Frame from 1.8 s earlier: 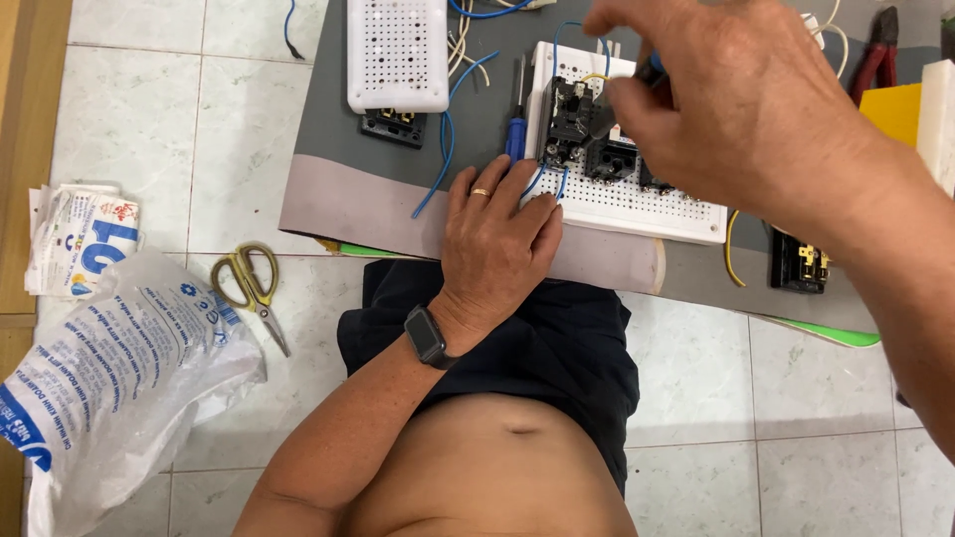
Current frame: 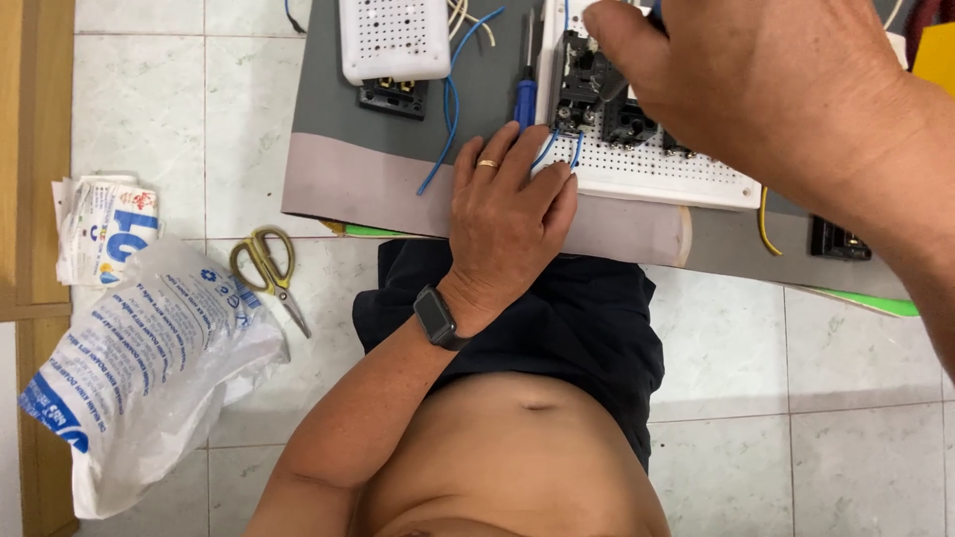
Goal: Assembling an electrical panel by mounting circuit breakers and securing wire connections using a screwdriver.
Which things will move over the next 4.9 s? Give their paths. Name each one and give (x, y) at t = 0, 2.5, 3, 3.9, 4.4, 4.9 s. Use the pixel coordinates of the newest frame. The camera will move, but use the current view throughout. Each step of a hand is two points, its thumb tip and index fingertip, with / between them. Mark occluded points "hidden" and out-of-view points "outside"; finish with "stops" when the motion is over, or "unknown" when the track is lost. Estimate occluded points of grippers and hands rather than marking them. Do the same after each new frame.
black screwdriver with blue cap: (624, 72) (622, 76) (629, 74) (641, 77) (646, 69) (642, 68)
left hand: (562, 174)/(557, 173) (565, 177)/(559, 172) (565, 178)/(559, 178) (571, 170)/(557, 186) (579, 164)/(562, 174) (576, 161)/(556, 175)
right hand: outside/(645, 3) (629, 17)/(688, 40) (638, 33)/(694, 64) (648, 46)/(687, 31) (654, 22)/(716, 33) (655, 59)/(684, 52)

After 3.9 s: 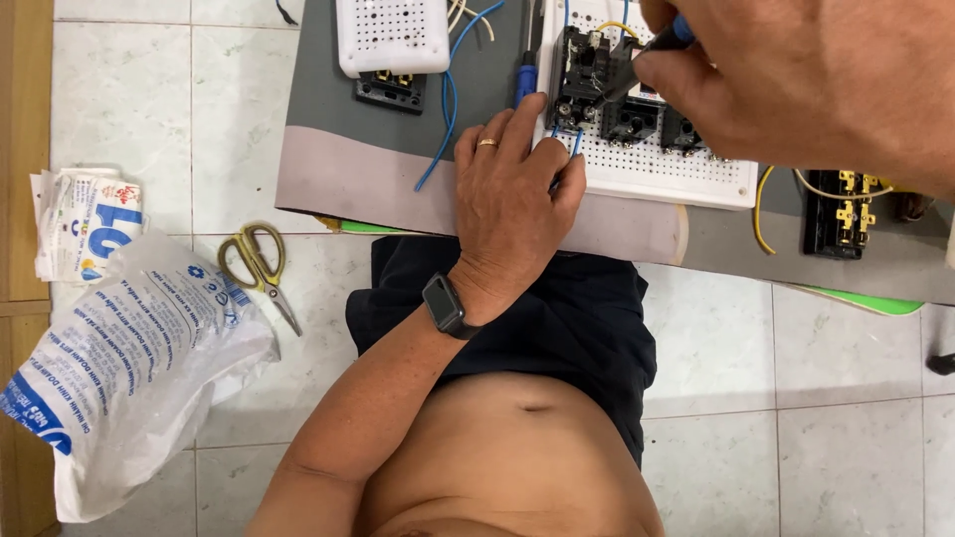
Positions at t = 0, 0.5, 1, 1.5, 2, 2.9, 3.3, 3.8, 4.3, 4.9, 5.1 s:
black screwdriver with blue cap: (642, 66) (647, 58) (643, 56) (635, 50) (647, 59) (660, 49) (655, 60) (643, 82) hidden hidden hidden
left hand: (569, 159)/(554, 175) (577, 154)/(559, 163) (574, 150)/(554, 164) (572, 145)/(550, 162) (573, 139)/(552, 153) (579, 137)/(560, 139) (575, 139)/(559, 142) (577, 147)/(562, 140) (591, 150)/(571, 150) (594, 154)/(574, 158) (597, 157)/(576, 155)
right hand: (650, 33)/(689, 19) (656, 9)/(718, 22) (656, 47)/(685, 41) (655, 19)/(693, 32) (668, 48)/(706, 44) (677, 43)/(721, 38) (670, 51)/(721, 35) (684, 52)/(707, 48) (728, 85)/(750, 87) (678, 80)/(699, 75) (712, 75)/(755, 87)

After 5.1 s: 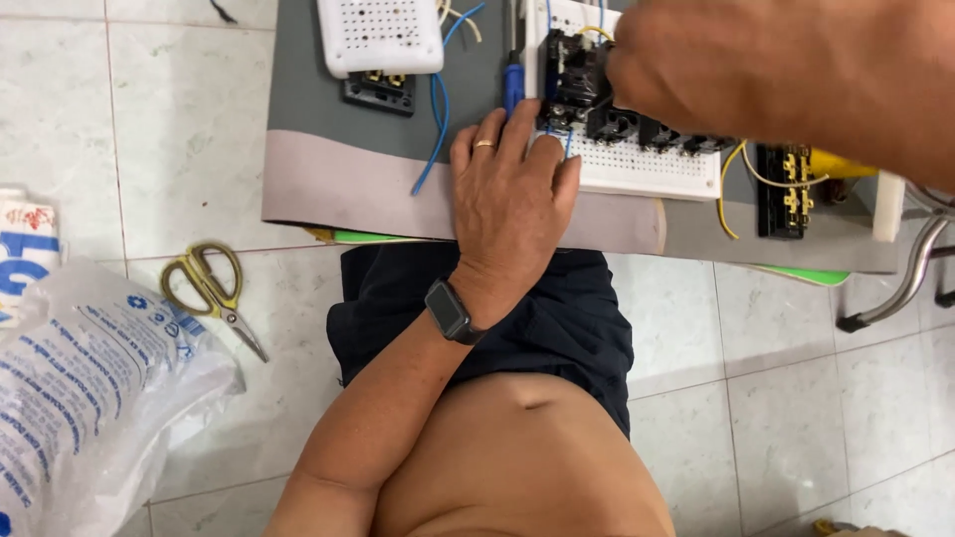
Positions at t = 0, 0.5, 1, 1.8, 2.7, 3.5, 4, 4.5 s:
black screwdriver with blue cap: hidden (598, 98) hidden hidden (737, 158) (730, 167) (721, 162) (690, 154)
loose blue wire piece: (442, 140) (442, 140) (442, 140) (442, 140) (442, 140) (455, 111) (473, 119) (452, 113)
left hand: (568, 159)/(550, 158) (574, 162)/(557, 156) (570, 172)/(555, 163) (522, 235)/(514, 225) (530, 180)/(508, 199) (449, 140)/(449, 129) (463, 178)/(472, 140) (442, 149)/(431, 102)
right hand: (663, 83)/(699, 93) (656, 92)/(673, 100) (655, 96)/(670, 118) (691, 182)/(709, 153) (740, 157)/(724, 133) (724, 185)/(733, 149) (726, 181)/(731, 152) (697, 187)/(693, 166)

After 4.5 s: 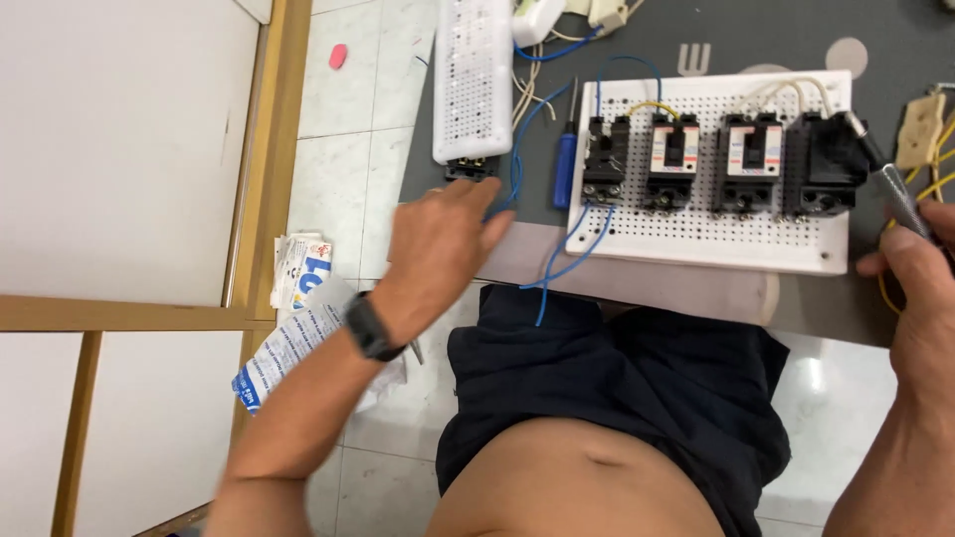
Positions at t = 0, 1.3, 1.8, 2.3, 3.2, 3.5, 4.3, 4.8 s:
black screwdriver with blue cap: (895, 194) (918, 205) (910, 203) outside (766, 132) (727, 137) (901, 261) (747, 398)
loose blue wire piece: (513, 191) (421, 206) (464, 202) (646, 287) (607, 290) (610, 289) (508, 187) (516, 182)
left hand: (500, 221)/(490, 188) (412, 227)/(404, 202) (474, 223)/(465, 211) (631, 309)/(647, 274) (608, 310)/(608, 310) (593, 316)/(600, 289) (481, 208)/(473, 208) (488, 214)/(484, 203)
right hand: (904, 241)/(907, 209) outside outside outside (803, 79)/(749, 132) (690, 115)/(713, 104) (914, 251)/(951, 226) outside

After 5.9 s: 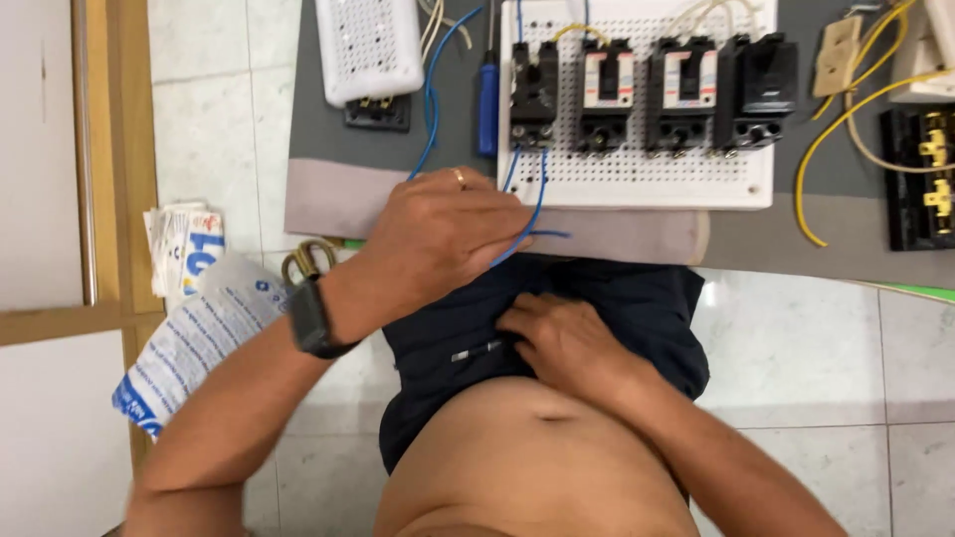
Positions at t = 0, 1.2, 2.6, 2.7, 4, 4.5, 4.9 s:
black screwdriver with blue cap: (492, 348) (659, 138) (592, 111) (590, 111) (596, 130) (750, 344) (702, 360)
white panel with circuit breakers: (637, 104) (637, 104) (637, 104) (637, 104) (637, 104) (653, 99) (680, 84)
left hand: (514, 230)/(526, 217) (523, 202)/(517, 203) (521, 207)/(513, 217) (520, 207)/(511, 217) (508, 200)/(497, 206) (594, 166)/(642, 35) (645, 120)/(682, 30)
right hand: (527, 349)/(510, 335) (679, 90)/(708, 125) (557, 98)/(544, 81) (559, 93)/(534, 74) (625, 116)/(600, 87) (796, 360)/(756, 320) (702, 388)/(694, 359)

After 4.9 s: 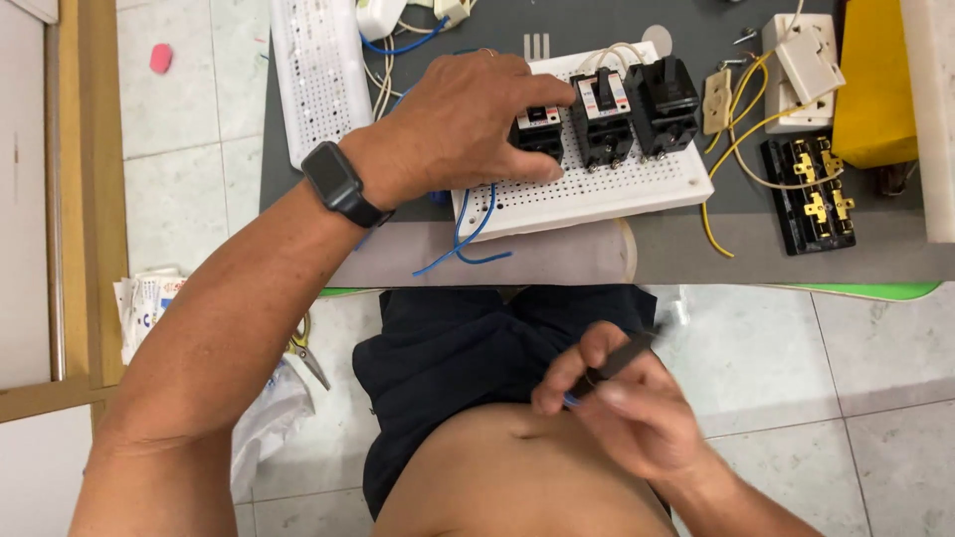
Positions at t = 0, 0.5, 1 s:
black screwdriver with blue cap: (613, 364) (610, 228) (614, 229)
left hand: (549, 170)/(563, 102) (550, 150)/(551, 93) (549, 156)/(549, 100)
right hand: (615, 389)/(607, 365) (572, 209)/(547, 223) (566, 208)/(550, 221)

